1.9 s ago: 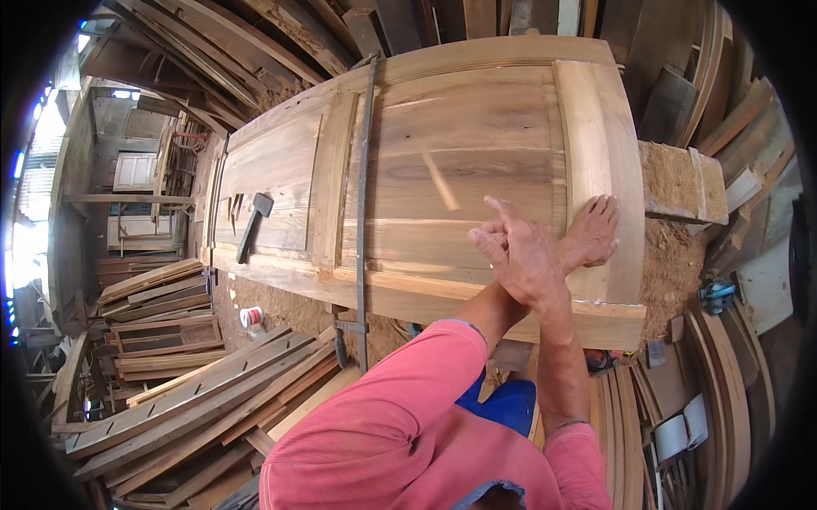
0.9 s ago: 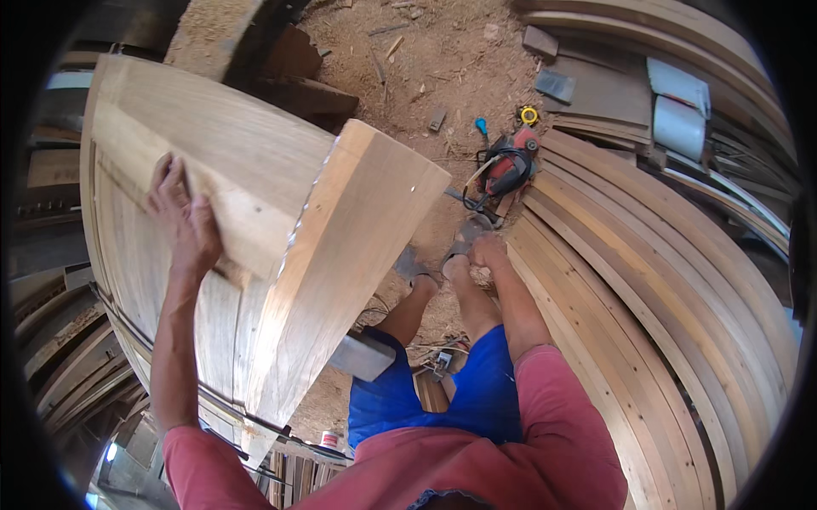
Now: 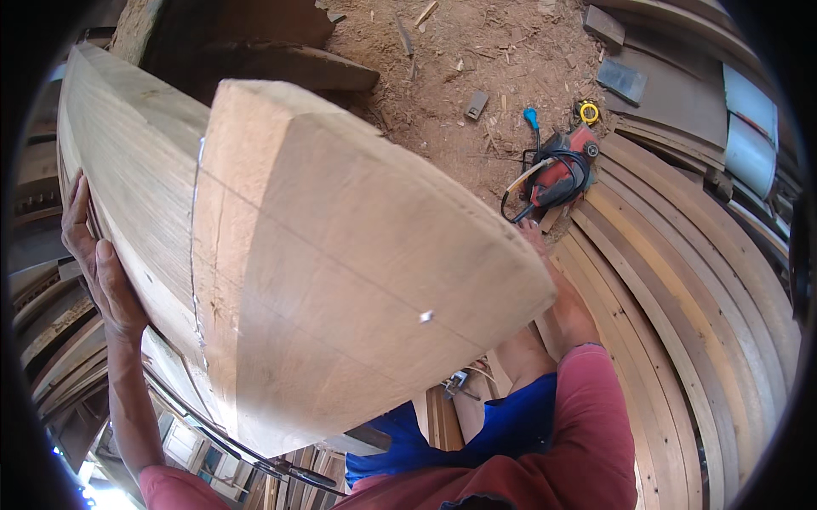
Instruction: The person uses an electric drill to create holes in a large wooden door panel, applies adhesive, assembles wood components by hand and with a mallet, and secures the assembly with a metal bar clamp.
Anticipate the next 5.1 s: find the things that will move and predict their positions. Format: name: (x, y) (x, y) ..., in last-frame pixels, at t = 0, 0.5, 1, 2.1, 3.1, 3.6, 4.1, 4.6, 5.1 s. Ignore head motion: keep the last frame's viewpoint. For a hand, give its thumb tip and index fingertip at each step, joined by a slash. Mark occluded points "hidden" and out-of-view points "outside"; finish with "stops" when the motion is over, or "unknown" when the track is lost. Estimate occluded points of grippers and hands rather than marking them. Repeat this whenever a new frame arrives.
metal chisel: hidden hidden hidden (221, 434) (241, 448) (247, 436) (229, 441) (223, 437) (223, 437)
left hand: (108, 240)/(86, 172) (103, 238)/(84, 171) (150, 208)/(112, 161) (363, 465)/(352, 468) (374, 465)/(379, 455) (414, 467)/(419, 466) (362, 465)/(365, 459) (256, 451)/(253, 443) (209, 425)/(195, 419)
right hand: (506, 249)/(513, 241) (499, 246)/(502, 242) (455, 277)/(454, 258) (222, 410)/(235, 401) (246, 430)/(242, 421) (264, 415)/(252, 406) (231, 411)/(226, 402) (213, 402)/(214, 393) (241, 403)/(241, 393)

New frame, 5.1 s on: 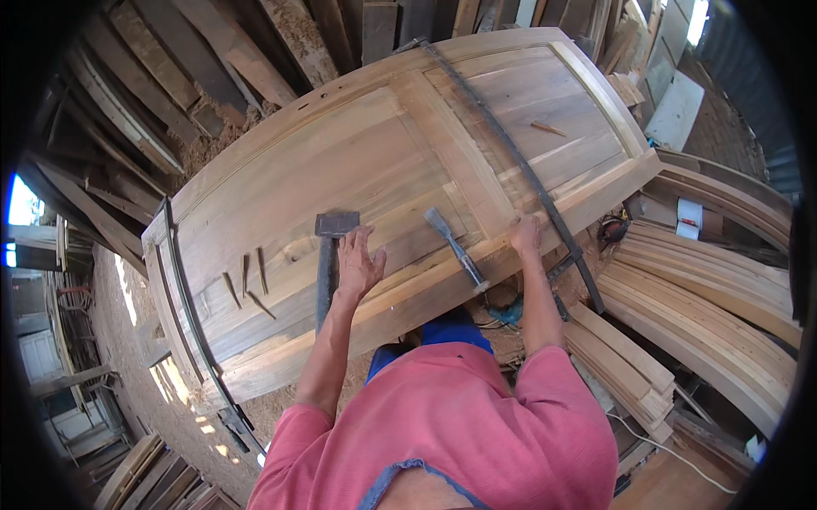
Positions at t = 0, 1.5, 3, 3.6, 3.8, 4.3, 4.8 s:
right hand: (513, 220)/(514, 215) (473, 157)/(465, 151) (478, 162)/(471, 160) (474, 141)/(474, 143) (477, 147)/(478, 148) (506, 190)/(506, 189) (454, 260)/(464, 234)

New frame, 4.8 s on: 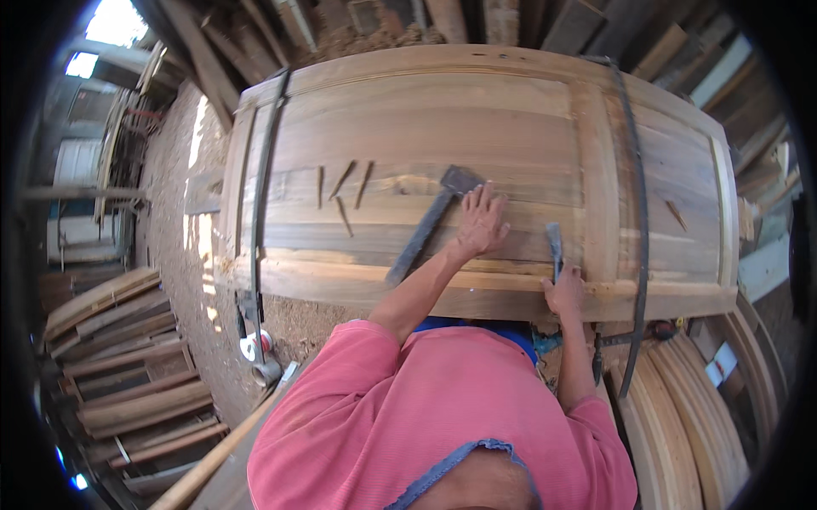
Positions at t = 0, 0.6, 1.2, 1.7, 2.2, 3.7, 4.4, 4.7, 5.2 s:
metal chisel: (557, 258) (417, 242) (380, 251) stops
dark square-headed mallet: (434, 218) (434, 218) (461, 218) (486, 263) (460, 278) (343, 305) (260, 311) (243, 296) (251, 284)
left hand: (500, 225)/(496, 194) (364, 292)/(345, 269) (350, 290)/(343, 275) (238, 256)/(222, 246) (241, 243)/(241, 232) (247, 253)/(254, 242) (239, 261)/(254, 255) (236, 265)/(248, 259) (324, 184)/(334, 177)
right hand: (548, 278)/(569, 261) (431, 236)/(444, 222) (456, 206)/(478, 200) (481, 248)/(486, 252) (455, 257)/(459, 260) (341, 298)/(361, 301) (258, 311)/(270, 315) (243, 302)/(253, 310) (247, 282)/(256, 296)

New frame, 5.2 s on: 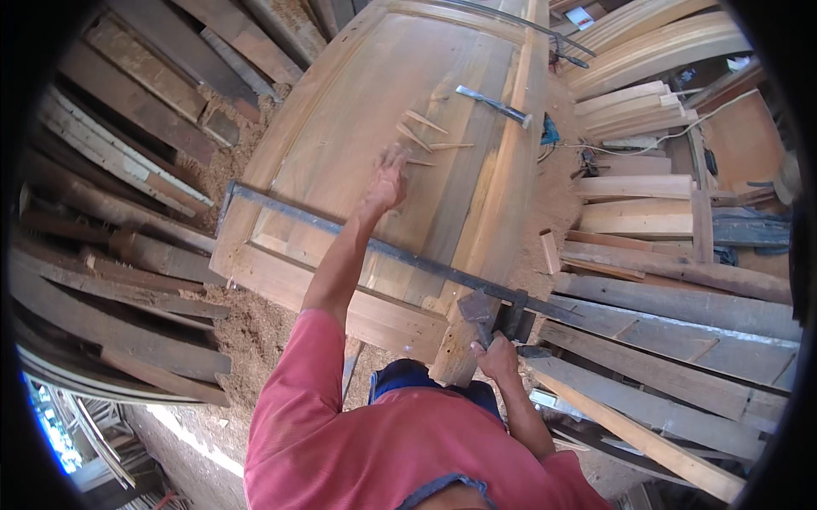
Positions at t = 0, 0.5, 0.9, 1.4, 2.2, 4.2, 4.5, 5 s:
dark square-headed mallet: (485, 331) (489, 332) (509, 343) (567, 385) (497, 351) (483, 356) (484, 347) (523, 318)
tapered wooden peg: (414, 161) (403, 211) (401, 303) (432, 324) (444, 346) (443, 351) (442, 351) (454, 338)
left hand: (407, 178)/(409, 161) (407, 209)/(413, 207) (409, 299)/(410, 291) (433, 314)/(424, 313) (435, 339)/(417, 327) (443, 342)/(440, 337) (442, 346)/(441, 343) (433, 320)/(424, 312)
right hand: (476, 346)/(494, 342) (477, 346)/(495, 340) (492, 352)/(496, 352) (543, 407)/(542, 391) (494, 367)/(503, 356) (485, 369)/(494, 355) (487, 363)/(498, 352) (509, 329)/(514, 329)

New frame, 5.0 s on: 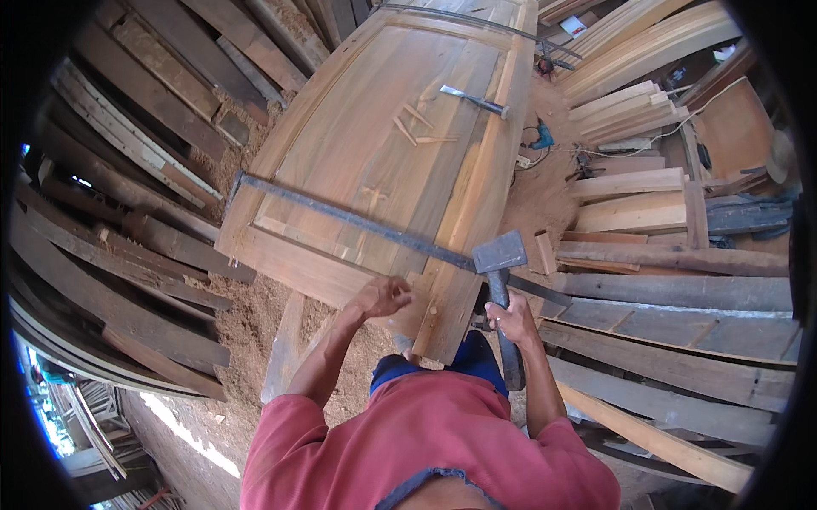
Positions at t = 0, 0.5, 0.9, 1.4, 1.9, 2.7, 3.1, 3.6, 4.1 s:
metal chisel: (475, 101) (475, 101) (465, 102) (512, 174) (491, 292) (489, 303) (480, 302) (478, 337) (479, 332)
dark square-headed mallet: (502, 293) (493, 279) (488, 279) (512, 276) (604, 408) (557, 364) (522, 347) (554, 410) (530, 390)
left hand: (413, 298)/(405, 292) (488, 155)/(487, 122) (480, 126)/(487, 115) (533, 156)/(531, 151) (515, 299)/(507, 292) (504, 312)/(501, 304) (499, 314)/(499, 304) (496, 361)/(516, 343) (500, 355)/(520, 337)
right hand: (488, 305)/(493, 305) (490, 299)/(501, 287) (488, 295)/(496, 291) (503, 288)/(508, 289) (596, 393)/(615, 382) (541, 356)/(551, 351) (518, 354)/(526, 350) (558, 393)/(550, 397) (532, 381)/(533, 386)

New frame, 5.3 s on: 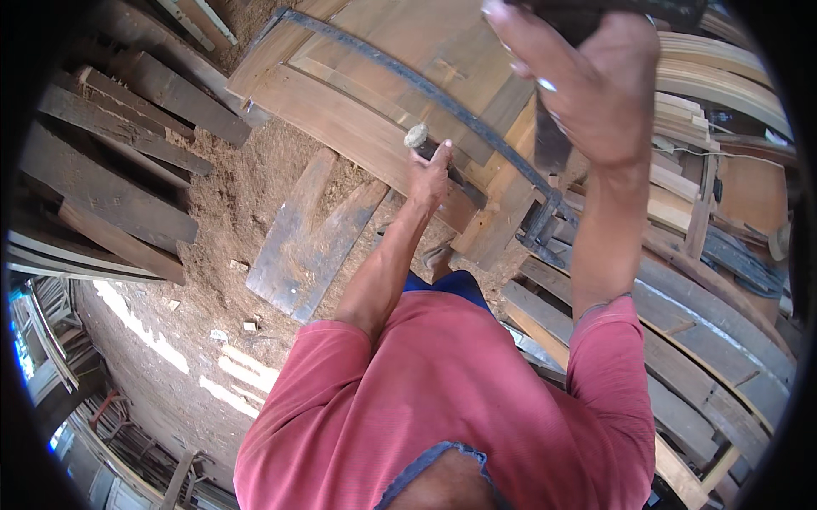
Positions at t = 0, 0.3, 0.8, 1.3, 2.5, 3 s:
metal chisel: (444, 166) (448, 171) (448, 176) (479, 220) (429, 70) (425, 74)
dark square-headed mallet: (568, 51) (476, 100) (477, 109) (524, 161) (502, 219) (498, 217)
tapered wooden peg: (489, 25) (489, 25) (489, 25) (489, 25) (489, 25) (467, 21)
left hand: (444, 141)/(433, 142) (453, 147)/(440, 149) (450, 146)/(439, 147) (484, 186)/(478, 187) (486, 69)/(488, 62) (459, 34)/(454, 30)
right hand: (471, 35)/(496, 39) (427, 113)/(432, 98) (440, 114)/(441, 103) (496, 165)/(496, 153) (489, 225)/(493, 227) (484, 223)/(489, 226)

